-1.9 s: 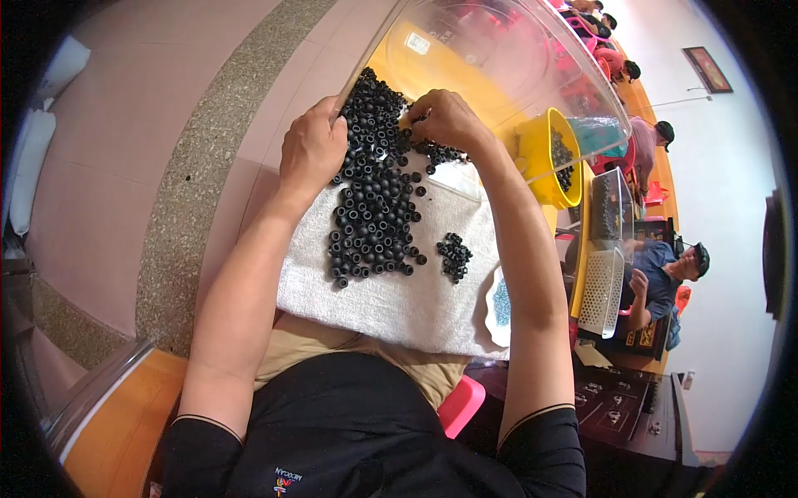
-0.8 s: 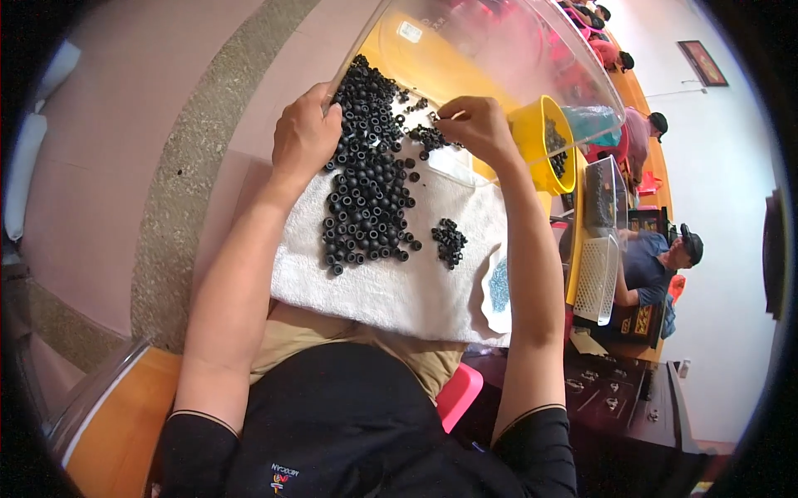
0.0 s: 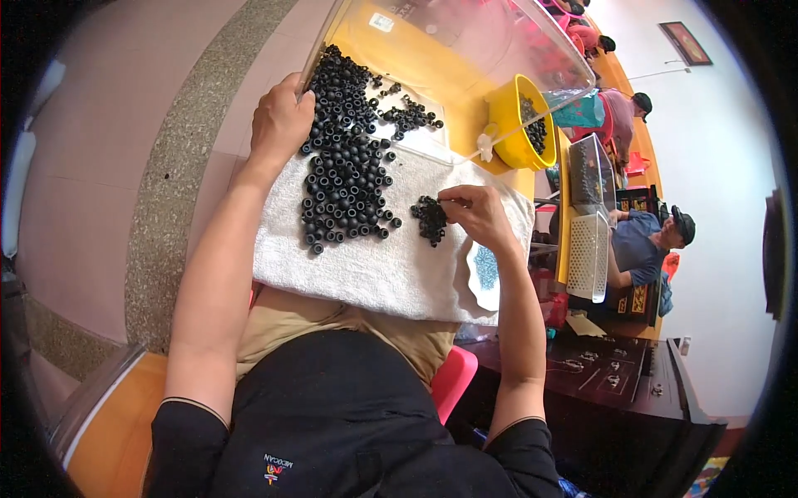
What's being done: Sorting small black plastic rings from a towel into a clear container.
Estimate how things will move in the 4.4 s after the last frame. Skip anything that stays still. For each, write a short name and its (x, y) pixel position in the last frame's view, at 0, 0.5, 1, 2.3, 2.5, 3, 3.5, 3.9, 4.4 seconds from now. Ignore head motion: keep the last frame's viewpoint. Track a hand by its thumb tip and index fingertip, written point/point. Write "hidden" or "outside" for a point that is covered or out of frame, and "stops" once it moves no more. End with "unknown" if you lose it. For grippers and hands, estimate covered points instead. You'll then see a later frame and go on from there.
pinch of small black rings: hidden hidden hidden (375, 74) (393, 76) (433, 168) (442, 216) stops
right hand: (446, 205)/(443, 199) (457, 201)/(450, 192) (390, 126)/(393, 109) (377, 78)/(376, 74) (396, 78)/(397, 72) (435, 172)/(434, 162) (444, 222)/(444, 211) (442, 226)/(441, 211) (445, 231)/(445, 215)

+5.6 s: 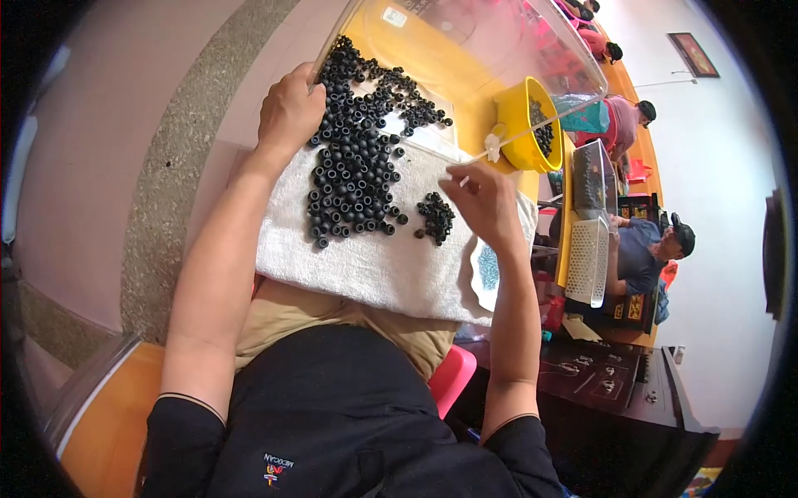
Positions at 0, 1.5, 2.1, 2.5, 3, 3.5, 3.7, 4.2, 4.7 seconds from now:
clear plastic container: (455, 60) (455, 52) (455, 52) (451, 72) (452, 73) (453, 72) (453, 77) (450, 73) (443, 70)
handful of small black rings: hidden (374, 76) (369, 72) (438, 110) (437, 204) hidden hidden hidden hidden
black plastic ring: hidden hidden hidden hidden hidden (454, 258) (454, 258) (453, 256) (442, 241)
left hand: (319, 83)/(317, 68) (321, 87)/(318, 72) (318, 88)/(314, 75) (317, 82)/(311, 68) (319, 81)/(315, 68) (317, 80)/(314, 68) (318, 80)/(316, 67) (314, 76)/(313, 62) (305, 77)/(302, 59)
right hand: (443, 189)/(449, 176) (365, 76)/(382, 75) (363, 75)/(382, 82) (425, 103)/(435, 113) (430, 199)/(435, 198) (447, 207)/(450, 203) (464, 212)/(467, 211) (455, 260)/(455, 247) (440, 248)/(443, 237)

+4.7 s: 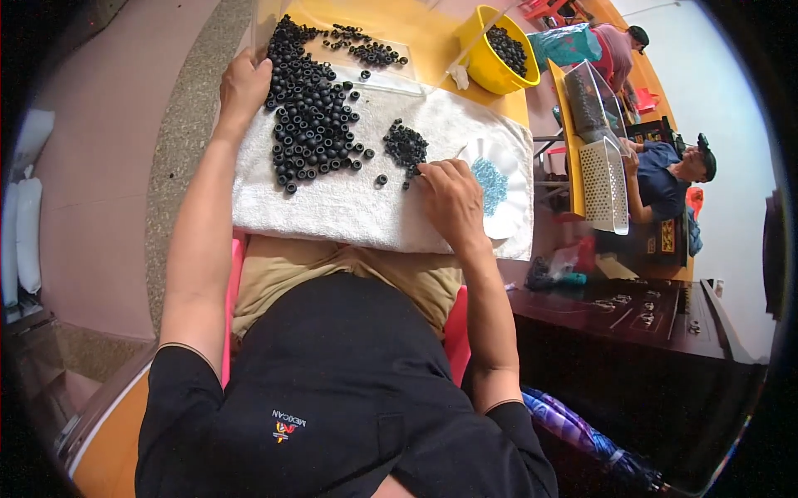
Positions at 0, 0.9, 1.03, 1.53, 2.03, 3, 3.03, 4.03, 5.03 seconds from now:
clear plastic container: (391, 20) (393, 12) (389, 12) (382, 4) (382, 4) (386, 0) outside outside (389, 12)
pinch of small black rings: hidden hidden hidden hidden hidden hidden hidden (311, 63) (411, 113)
right hand: (424, 181)/(424, 169) (395, 177)/(398, 165) (400, 174)/(404, 166) (401, 208)/(406, 202) (395, 217)/(401, 209) (330, 86)/(334, 69) (325, 86)/(328, 67) (310, 72)/(314, 64) (403, 123)/(402, 121)

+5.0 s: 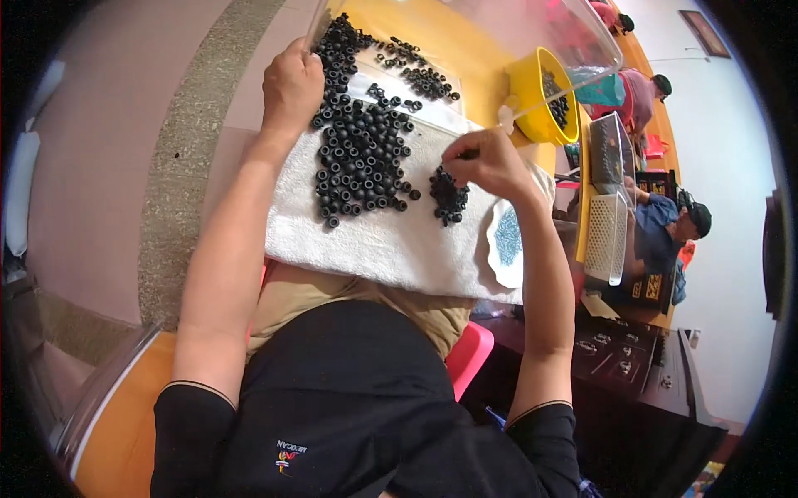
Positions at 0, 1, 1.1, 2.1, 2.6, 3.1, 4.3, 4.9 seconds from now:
clear plastic container: (459, 40) (461, 47) (460, 46) (457, 25) (456, 24) (459, 24) (457, 67) (453, 62)
pinch of small black rings: (459, 156) (463, 190) (463, 187) hidden hidden hidden hidden hidden
handful of small black rings: (429, 83) (429, 83) (429, 83) (418, 73) (414, 67) (412, 68) (482, 126) (463, 186)
right hand: (449, 165)/(448, 161) (465, 197)/(463, 184) (466, 194)/(465, 180) (396, 72)/(430, 73) (405, 62)/(427, 74) (404, 67)/(420, 73) (461, 113)/(476, 128) (450, 177)/(459, 183)

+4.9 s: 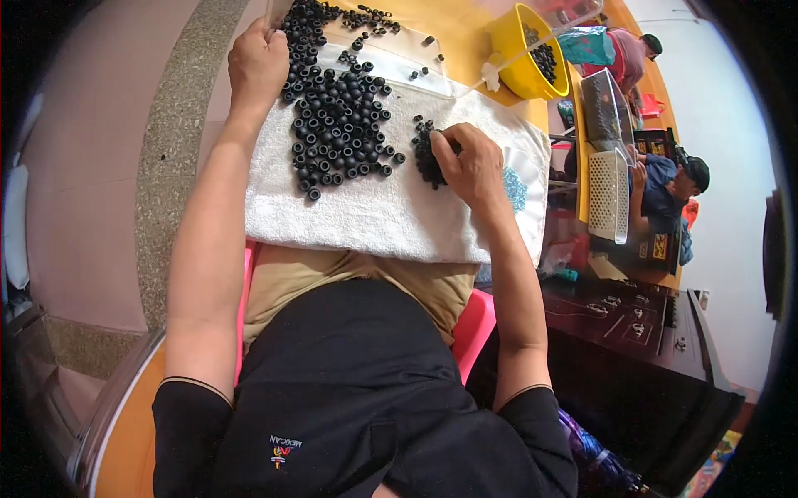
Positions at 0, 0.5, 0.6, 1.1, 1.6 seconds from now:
right hand: (435, 138)/(446, 143) (459, 147)/(462, 143) (477, 154)/(477, 150) (459, 207)/(461, 196) (446, 178)/(449, 167)

